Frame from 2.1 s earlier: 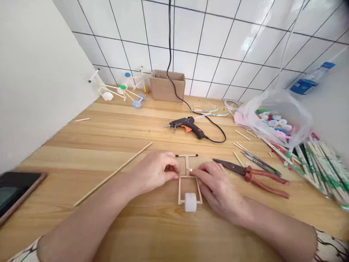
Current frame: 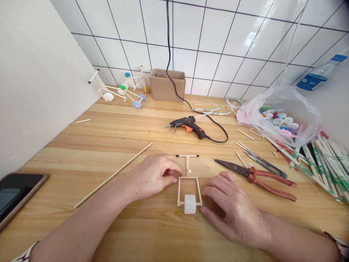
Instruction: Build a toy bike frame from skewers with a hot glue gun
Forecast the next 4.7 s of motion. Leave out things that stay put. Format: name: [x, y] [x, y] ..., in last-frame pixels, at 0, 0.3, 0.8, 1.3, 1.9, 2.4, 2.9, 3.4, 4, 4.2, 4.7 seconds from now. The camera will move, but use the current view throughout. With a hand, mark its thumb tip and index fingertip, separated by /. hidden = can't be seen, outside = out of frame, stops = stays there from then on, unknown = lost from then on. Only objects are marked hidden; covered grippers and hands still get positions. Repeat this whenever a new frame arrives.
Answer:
left hand: [176, 179]/[183, 179] [176, 178]/[183, 180] [177, 177]/[184, 178] [175, 174]/[177, 175] [164, 154]/[160, 157] [154, 150]/[153, 155] [163, 157]/[163, 162] [164, 158]/[162, 163] [168, 157]/[162, 165] [169, 156]/[163, 165] [154, 146]/[151, 151]
right hand: [206, 206]/[202, 202] [206, 206]/[202, 202] [205, 205]/[202, 202] [212, 206]/[207, 200] [234, 172]/[233, 179] [229, 175]/[229, 184] [228, 173]/[229, 183] [226, 183]/[226, 193] [229, 179]/[230, 190] [233, 174]/[234, 185] [233, 174]/[232, 182]

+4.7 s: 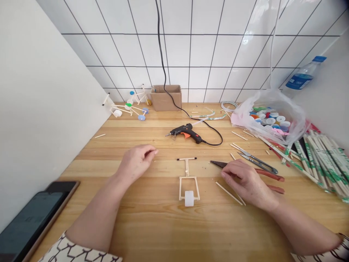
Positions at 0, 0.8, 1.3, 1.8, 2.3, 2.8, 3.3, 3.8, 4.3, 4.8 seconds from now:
short wooden skewer piece: [229, 193] [229, 193] [228, 192] [228, 192] [222, 188] [222, 187] [221, 184] [218, 193] hidden hidden
left hand: [157, 153]/[155, 157] [154, 151]/[153, 154] [164, 156]/[164, 159] [174, 162]/[175, 164] [174, 165]/[175, 169] [173, 165]/[175, 168] [175, 169]/[177, 174] [175, 168]/[176, 171] [177, 157]/[180, 157] [182, 157]/[185, 157]
right hand: [223, 172]/[224, 179] [226, 174]/[227, 181] [224, 186]/[229, 189] [226, 187]/[230, 194] [220, 183]/[222, 191] [221, 182]/[221, 190] [220, 183]/[213, 181] [216, 191]/[210, 191] [206, 204]/[199, 200] [198, 199]/[194, 196]

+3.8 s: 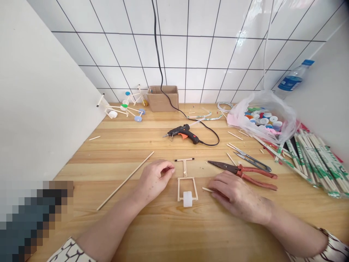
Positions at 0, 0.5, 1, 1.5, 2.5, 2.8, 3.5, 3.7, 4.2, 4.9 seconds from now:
left hand: [173, 169]/[175, 172] [175, 158]/[178, 158] [180, 158]/[183, 158] [182, 159]/[185, 160] [181, 159]/[185, 161] [180, 159]/[183, 161] [180, 159]/[181, 162] stops
right hand: [214, 191]/[208, 191] [205, 204]/[198, 200] [197, 199]/[193, 197] [196, 199]/[192, 197] [195, 198]/[192, 197] [196, 199]/[192, 198] [197, 197]/[191, 197] [198, 197]/[192, 198] stops

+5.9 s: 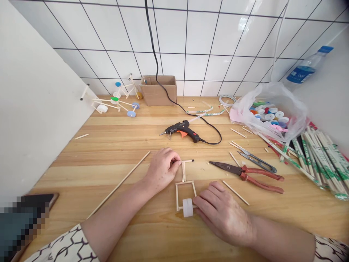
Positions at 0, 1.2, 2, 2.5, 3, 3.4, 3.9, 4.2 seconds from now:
left hand: [178, 161]/[178, 164] [178, 161]/[179, 164] [178, 161]/[179, 164] [174, 163]/[175, 162] [175, 183]/[176, 184] [176, 182]/[177, 185] [176, 181]/[177, 185] [175, 175]/[178, 178]
right hand: [201, 205]/[195, 207] [200, 206]/[197, 210] [201, 206]/[197, 210] [207, 202]/[196, 199] [201, 185]/[190, 182] [200, 187]/[188, 182] [199, 188]/[187, 183] [201, 187]/[190, 181]

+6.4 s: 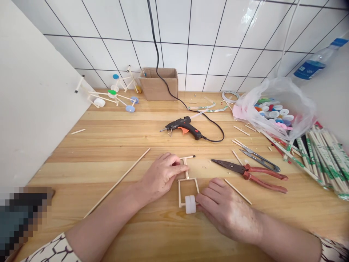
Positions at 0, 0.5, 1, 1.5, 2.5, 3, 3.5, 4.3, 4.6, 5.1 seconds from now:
left hand: [179, 169]/[190, 169] [179, 169]/[190, 169] [179, 169]/[190, 169] [179, 170]/[190, 170] [180, 170]/[190, 170] [180, 170]/[189, 170] [180, 170]/[190, 169] [177, 164]/[181, 164] [175, 164]/[178, 163] [172, 165]/[174, 166]
right hand: [204, 203]/[201, 210] [204, 203]/[201, 209] [204, 202]/[200, 208] [203, 203]/[200, 209] [203, 203]/[199, 207] [200, 203]/[199, 206] [200, 203]/[197, 205] [212, 181]/[218, 190] [215, 181]/[225, 194] [214, 179]/[216, 186]

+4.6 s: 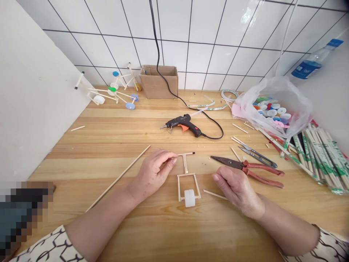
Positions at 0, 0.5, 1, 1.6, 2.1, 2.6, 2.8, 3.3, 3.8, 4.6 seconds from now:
left hand: [175, 160]/[179, 159] [172, 161]/[175, 162] [171, 163]/[173, 165] [171, 165]/[173, 167] stops
right hand: [214, 176]/[224, 189] [214, 175]/[215, 181] [215, 177]/[224, 189] [212, 176]/[213, 182] [218, 170]/[230, 184] [216, 173]/[218, 180] [215, 176]/[218, 185] [216, 172]/[216, 178] [217, 172]/[225, 184] [214, 177]/[219, 186]

